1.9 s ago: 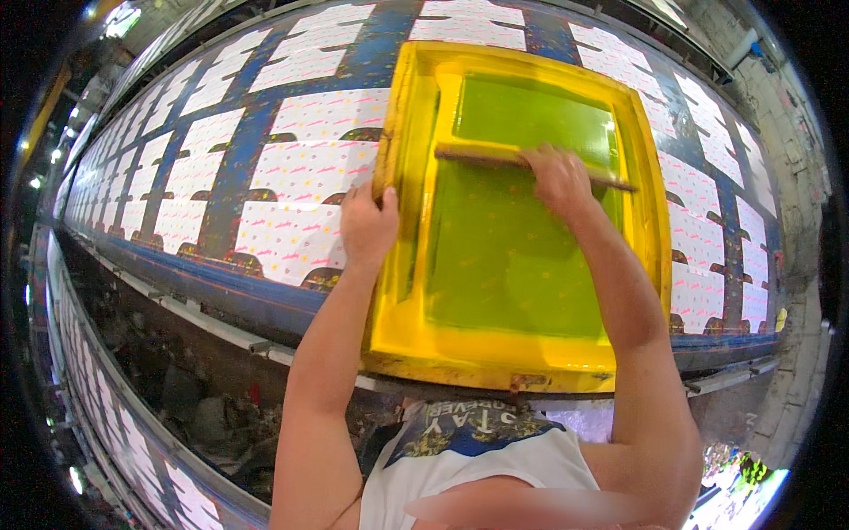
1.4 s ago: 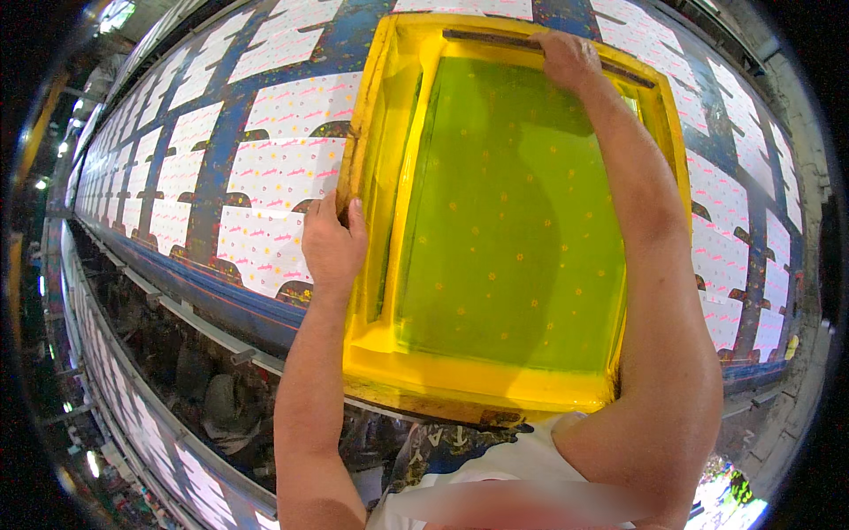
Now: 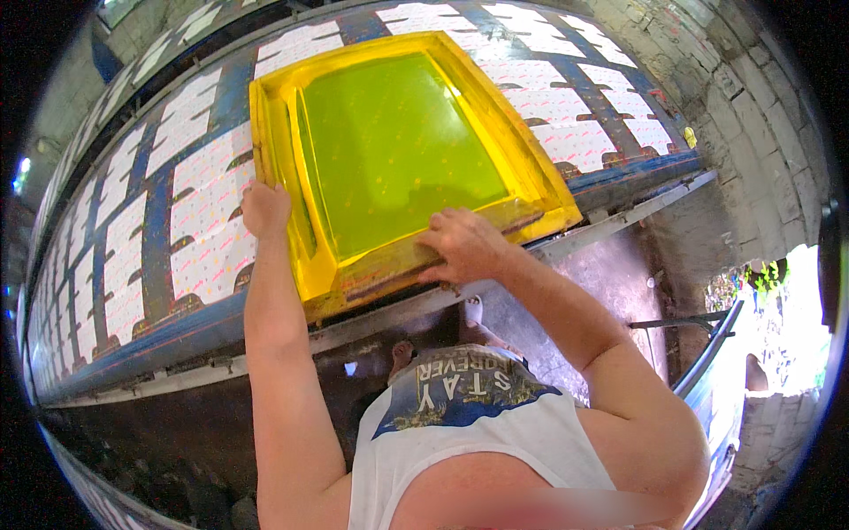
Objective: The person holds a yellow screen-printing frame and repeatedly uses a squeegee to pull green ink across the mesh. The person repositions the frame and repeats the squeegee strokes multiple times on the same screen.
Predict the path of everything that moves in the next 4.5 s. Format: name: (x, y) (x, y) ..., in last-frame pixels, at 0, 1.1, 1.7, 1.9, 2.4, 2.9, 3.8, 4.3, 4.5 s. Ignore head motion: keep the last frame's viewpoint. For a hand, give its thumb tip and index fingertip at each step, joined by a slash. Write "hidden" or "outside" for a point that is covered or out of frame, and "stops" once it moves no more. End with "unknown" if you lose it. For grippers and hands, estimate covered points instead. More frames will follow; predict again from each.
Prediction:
yellow screen-printing frame with green mesh: (394, 148) (401, 140) (442, 117) (486, 104) (550, 106) (554, 111) (558, 114) (546, 112) (546, 112)
wooden squeegee: (444, 254) (457, 216) (499, 213) (554, 189) (631, 162) (635, 160) (607, 196) (652, 138) (657, 146)
left hand: (279, 186)/(260, 189) (269, 207)/(254, 212) (274, 186)/(271, 190) (320, 160)/(312, 159) (438, 132)/(425, 132) (451, 136)/(441, 139) (458, 150)/(431, 127) (465, 141)/(435, 123) (469, 138)/(437, 120)
right hand: (428, 276)/(427, 243) (526, 159)/(524, 127) (550, 134)/(547, 108) (579, 128)/(576, 104) (622, 139)/(619, 119) (626, 141)/(623, 120) (641, 194)/(633, 180) (615, 179)/(601, 173) (621, 184)/(608, 181)

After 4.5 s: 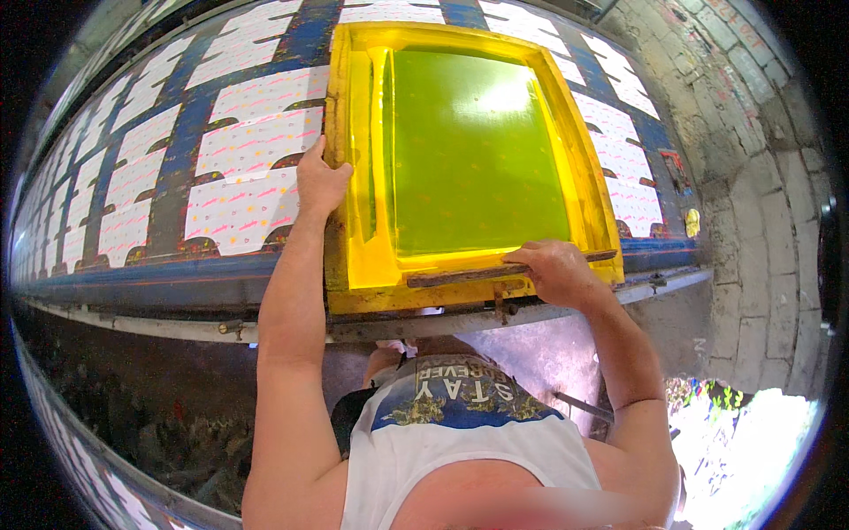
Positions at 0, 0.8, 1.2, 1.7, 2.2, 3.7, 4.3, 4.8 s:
wooden squeegee: (512, 270) (477, 140) (460, 57) (459, 44) (468, 103) (493, 267) stops
left hand: (346, 164)/(321, 137) (332, 173)/(309, 154) (329, 170)/(304, 155) (329, 173)/(306, 157) (330, 165)/(313, 150) unknown
right hand: (530, 272)/(512, 261) (489, 153)/(469, 138) (463, 62)/(450, 54) (462, 49)/(450, 41) (474, 108)/(467, 105) (501, 279)/(506, 241) (540, 309)/(543, 276) (590, 292)/(598, 269)

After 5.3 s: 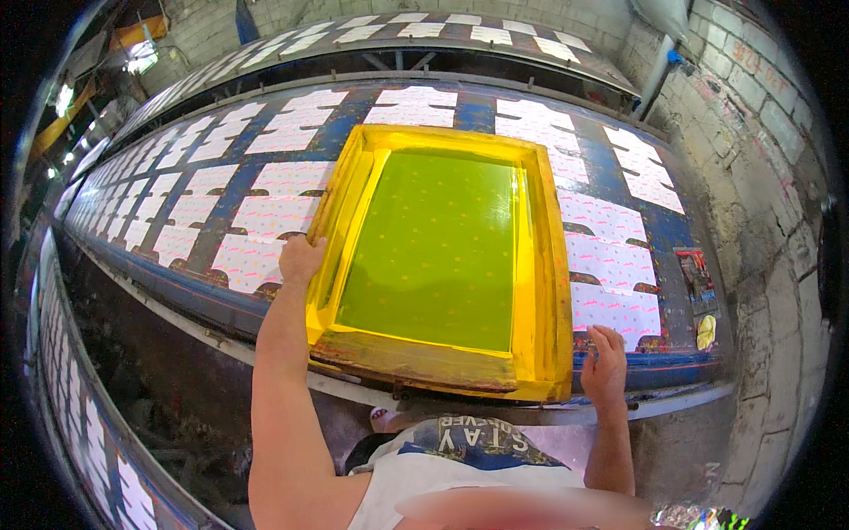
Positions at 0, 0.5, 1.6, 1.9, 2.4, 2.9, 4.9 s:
yellow screen-printing frame with green mesh: (435, 249) (433, 254) (509, 242) (563, 262) (592, 272) (598, 279) (601, 287)
wooden squeegee: (415, 362) (416, 379) (494, 368) (548, 385) (582, 390) (592, 393) (594, 407)
left hand: (325, 240)/(306, 245) (326, 250)/(310, 251) (359, 244)/(351, 240) (429, 257)/(421, 252) (489, 272)/(477, 268) (495, 279)/(480, 272) (498, 241)/(483, 211)
right hand: (592, 353)/(592, 332) (560, 327)/(575, 294) (621, 297)/(626, 270) (655, 316)/(661, 292) (678, 326)/(685, 301) (679, 340)/(687, 315) (632, 390)/(623, 367)

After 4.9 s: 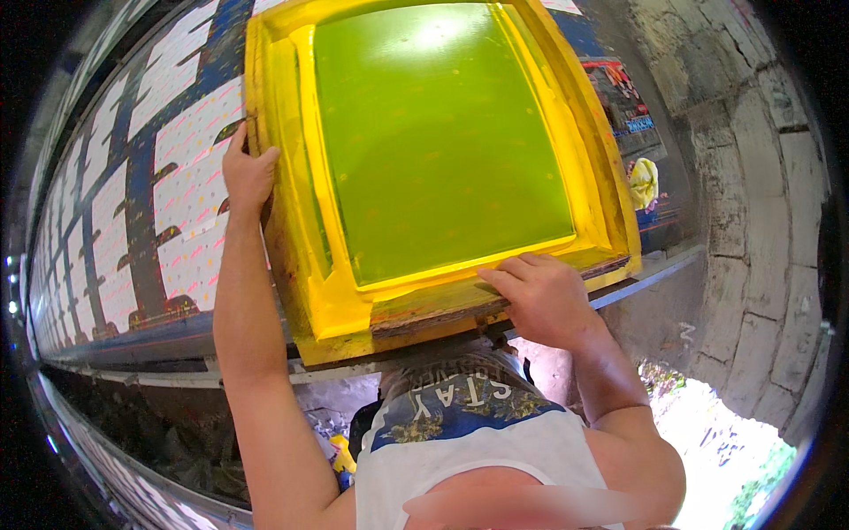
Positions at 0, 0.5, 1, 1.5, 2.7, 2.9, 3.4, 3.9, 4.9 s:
yellow screen-printing frame with green mesh: (440, 146) (431, 130) (431, 130) (431, 130) (431, 130) (431, 130) (431, 130) (427, 131) (407, 110)
wooden squeegee: (497, 294) (496, 300) (487, 270) (431, 91) (442, 87) (473, 165) (478, 277) (456, 268) (459, 275)
left hand: (272, 148)/(247, 122) (282, 144)/(255, 122) (278, 150)/(249, 125) (274, 159)/(245, 133) (282, 138)/(260, 133) (289, 134)/(266, 130) (298, 174)/(282, 174) (298, 183)/(278, 190) (238, 216)/(230, 215)
right hand: (512, 304)/(485, 275) (516, 304)/(491, 286) (501, 272)/(475, 253) (447, 97)/(420, 88) (449, 87)/(434, 84) (481, 170)/(466, 161) (486, 299)/(477, 264) (518, 260)/(500, 227) (614, 142)/(613, 107)

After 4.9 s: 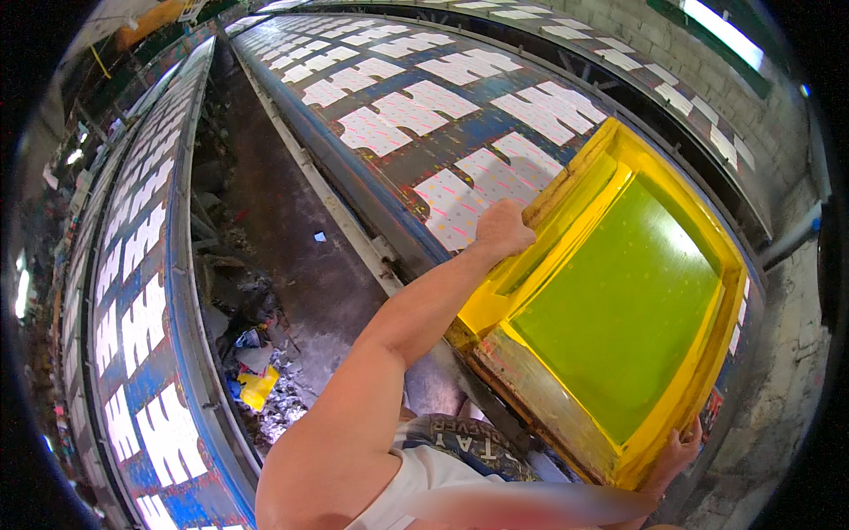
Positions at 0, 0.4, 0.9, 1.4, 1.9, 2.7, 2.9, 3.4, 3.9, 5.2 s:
yellow screen-printing frame with green mesh: (617, 307) (577, 239) (503, 170) (447, 117) (440, 110) (429, 124) (423, 131) (427, 138) (435, 151) (419, 155)
wooden squeegee: (544, 404) (476, 360) (408, 285) (368, 202) (336, 164) (335, 160) (332, 162) (334, 170) (351, 191) (328, 165)
left hand: (522, 236)/(514, 228) (428, 175)/(426, 170) (357, 139)/(357, 138) (336, 98)/(337, 98) (344, 80)/(346, 80) (348, 92)/(350, 91) (347, 98)/(348, 96) (349, 103)/(353, 101) (356, 108)/(359, 105) (372, 98)/(376, 88)
right hand: (674, 436)/(694, 416) (679, 403)/(702, 379) (625, 302)/(653, 287) (547, 200)/(569, 187) (465, 171)/(488, 156) (450, 185)/(470, 172) (440, 197)/(462, 182) (446, 203)/(469, 190) (468, 223)/(489, 210) (405, 241)/(426, 238)

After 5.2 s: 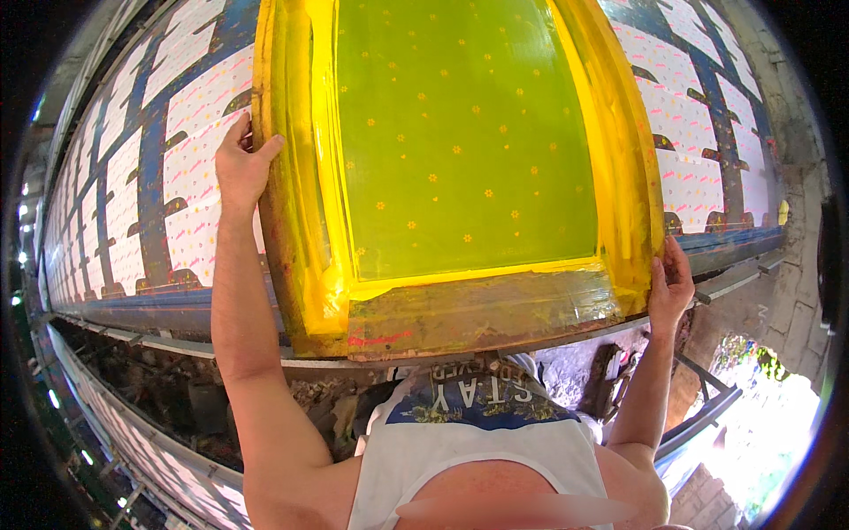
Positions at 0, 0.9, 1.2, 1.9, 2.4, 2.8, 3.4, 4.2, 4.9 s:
wooden squeegee: (480, 313) (487, 315) (482, 299) (490, 306) (446, 55) outside (446, 30) (484, 293) (480, 269)
left hand: (278, 136)/(248, 116) (278, 131)/(261, 110) (283, 125)/(266, 109) (289, 120)/(275, 105) (282, 121)/(261, 113) (279, 125)/(257, 121) (279, 121)/(260, 117) (299, 129)/(283, 130) (287, 133)/(268, 155)
right hand: (657, 260)/(668, 239) (574, 333)/(561, 314) (530, 318)/(505, 298) (509, 307)/(485, 285) (464, 64)/(433, 48) outside (457, 34)/(445, 31) (474, 317)/(482, 279) (636, 208)/(652, 174)

